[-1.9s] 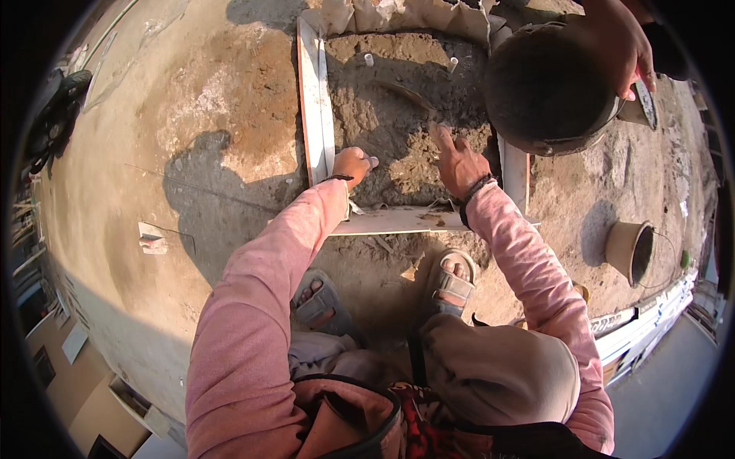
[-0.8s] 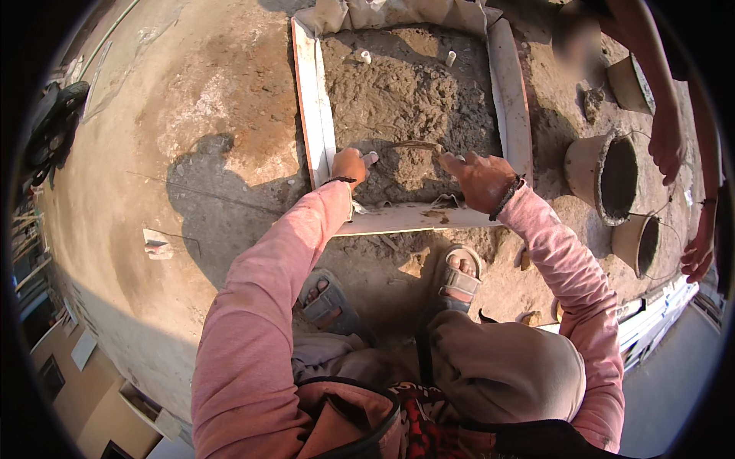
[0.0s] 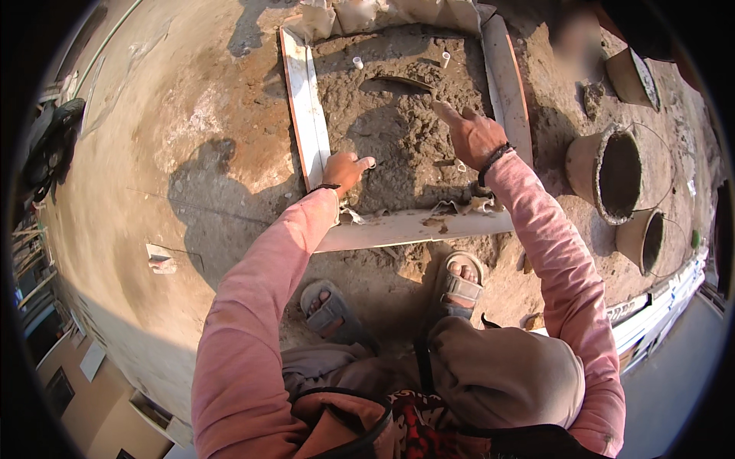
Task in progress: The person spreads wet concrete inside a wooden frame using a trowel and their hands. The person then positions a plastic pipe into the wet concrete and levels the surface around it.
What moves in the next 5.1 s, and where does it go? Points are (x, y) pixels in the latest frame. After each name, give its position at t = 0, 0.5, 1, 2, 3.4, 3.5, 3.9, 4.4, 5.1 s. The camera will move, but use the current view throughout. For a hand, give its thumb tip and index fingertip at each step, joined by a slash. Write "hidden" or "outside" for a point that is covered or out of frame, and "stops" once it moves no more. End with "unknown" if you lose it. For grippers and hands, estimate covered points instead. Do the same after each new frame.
metal trowel with wooden handle: (423, 90) (421, 94) (416, 63) (388, 103) (500, 87) (504, 86) (486, 74) (454, 108) (504, 126)
left hand: (371, 160)/(356, 170) (344, 76)/(356, 58) (347, 90)/(355, 70) (343, 94)/(360, 74) (426, 71)/(447, 63) (426, 72)/(446, 63) (423, 74)/(444, 63) (422, 63)/(449, 58) (433, 77)/(452, 69)
right hand: (464, 127)/(444, 103) (464, 131)/(444, 108) (443, 104)/(435, 82) (428, 138)/(407, 119) (517, 130)/(518, 111) (518, 131)/(520, 113) (504, 105)/(497, 92) (491, 152)/(482, 131) (539, 179)/(527, 150)

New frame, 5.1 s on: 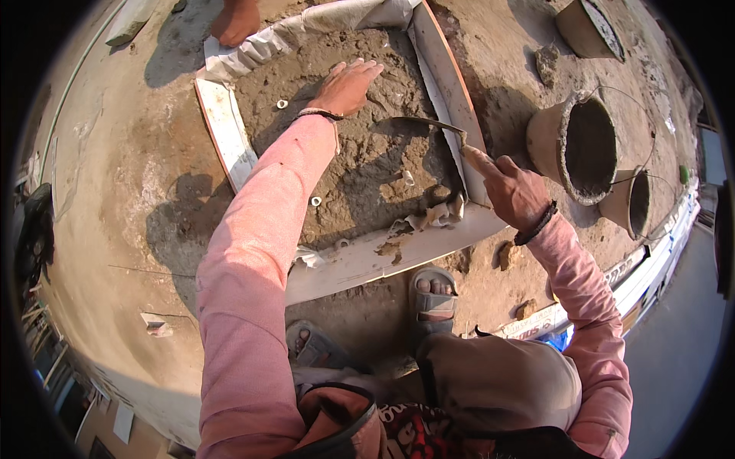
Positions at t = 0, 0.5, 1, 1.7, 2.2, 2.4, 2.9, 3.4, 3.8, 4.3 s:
metal trowel with wooden handle: (446, 129) (457, 147) (464, 172) (407, 118) (415, 141) (435, 117) (465, 186) (464, 186) (472, 158) (473, 161)
short white plastic pipe: (408, 178) (413, 162) (411, 170) (415, 168) (411, 165) (415, 167) (410, 167) (410, 167) (403, 162) (405, 159)
left hand: (362, 88)/(382, 73) (408, 170)/(406, 168) (408, 168)/(402, 168) (408, 166)/(401, 171) (402, 168)/(399, 171) (406, 166)/(403, 169) (403, 168)/(400, 169) (406, 164)/(394, 161) stops
right hand: (496, 180)/(476, 151) (506, 194)/(484, 167) (509, 214)/(492, 185) (478, 160)/(443, 135) (478, 147)/(450, 141) (492, 147)/(467, 132) (529, 204)/(504, 195) (523, 211)/(496, 194) (520, 191)/(496, 175) (516, 193)/(500, 175)

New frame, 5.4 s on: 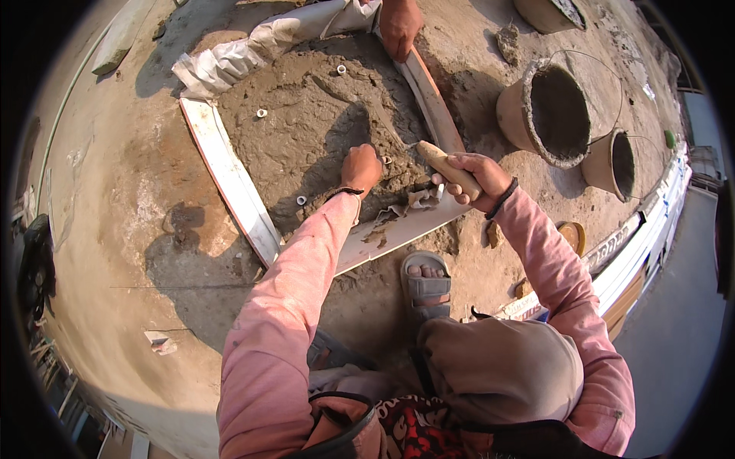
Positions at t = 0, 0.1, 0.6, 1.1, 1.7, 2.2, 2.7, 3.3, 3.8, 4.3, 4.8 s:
metal trowel with wooden handle: (400, 138) (423, 141) (447, 172) (395, 87) (382, 63) (381, 51) (391, 115) (401, 119) (375, 152) (390, 183) (347, 194)
left hand: (379, 158)/(372, 157) (383, 158)/(377, 157) (386, 159)/(378, 160) (386, 163)/(377, 167) (319, 322)/(309, 300) (307, 416)/(285, 373) (316, 438)/(298, 393) (316, 442)/(302, 400) (294, 231)/(290, 206) (322, 214)/(310, 193) (323, 216)/(313, 202)
right hand: (457, 159)/(442, 162) (468, 159)/(453, 162) (497, 177)/(481, 183) (428, 104)/(417, 99) (405, 76)/(399, 79) (408, 67)/(401, 62) (439, 143)/(421, 126) (446, 170)/(446, 145) (447, 192)/(436, 161) (456, 235)/(452, 201) (427, 240)/(414, 206)

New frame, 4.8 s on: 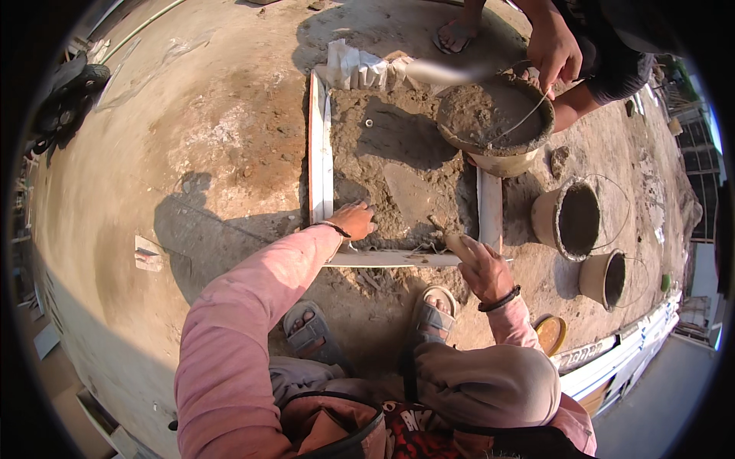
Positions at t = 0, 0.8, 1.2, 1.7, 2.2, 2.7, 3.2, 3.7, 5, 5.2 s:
metal trowel with wooden handle: (423, 209) (404, 226) (413, 220) (445, 184) (419, 135) (393, 107) (420, 125) (394, 111) (351, 83) (363, 91)
left hand: (373, 227)/(367, 213) (365, 221)/(368, 214) (370, 199)/(371, 195) (356, 133)/(363, 116) (359, 137)/(366, 120) (359, 141)/(366, 122) (361, 139)/(366, 122) (358, 142)/(365, 120) (334, 130)/(331, 130) (330, 129)/(327, 127)
right hand: (464, 266)/(467, 236) (459, 280)/(456, 247) (468, 269)/(470, 240) (483, 234)/(479, 209) (456, 177)/(442, 153) (420, 134)/(416, 117) (432, 185)/(437, 154) (396, 146)/(403, 128) (379, 105)/(371, 98) (394, 107)/(381, 99)

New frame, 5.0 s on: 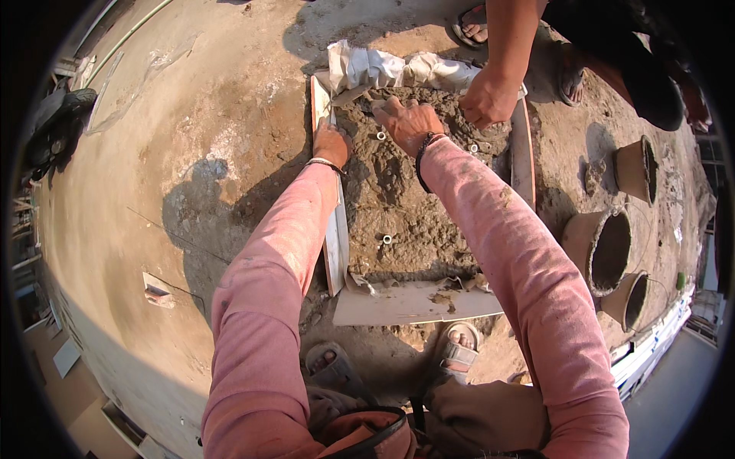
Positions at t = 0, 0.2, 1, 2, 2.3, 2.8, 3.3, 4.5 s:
metal trowel with wooden handle: (358, 94) (374, 103) (358, 112) (369, 98) (378, 104) (383, 105) (438, 112) (441, 208)
left hand: (342, 143)/(339, 142) (337, 144)/(333, 140) (331, 140)/(327, 130) (332, 139)/(329, 129) (332, 140)/(329, 130) (332, 140)/(328, 127) (338, 145)/(333, 128) (358, 283)/(353, 258)
right hand: (395, 122)/(385, 111) (414, 124)/(397, 113) (400, 142)/(393, 130) (386, 121)/(394, 118) (405, 131)/(406, 126) (413, 135)/(409, 124) (458, 156)/(457, 143) (493, 240)/(473, 218)

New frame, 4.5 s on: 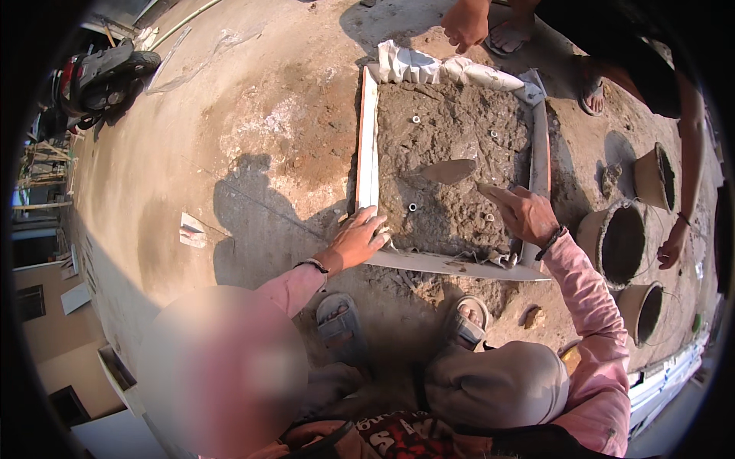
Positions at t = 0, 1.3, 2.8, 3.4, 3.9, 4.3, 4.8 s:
metal trowel with wooden handle: (462, 173) (441, 100) (512, 114) (446, 110) (429, 94) (428, 97) (437, 98)
left hand: (384, 238)/(383, 217) (396, 252)/(392, 231) (426, 139)/(416, 122) (425, 146)/(424, 125) (428, 147)/(424, 121) (429, 149)/(424, 126) (423, 149)/(419, 121)
right hand: (507, 208)/(489, 185) (465, 125)/(463, 115) (515, 155)/(521, 140) (455, 145)/(457, 132) (449, 121)/(443, 106) (451, 121)/(444, 107) (462, 125)/(458, 112)

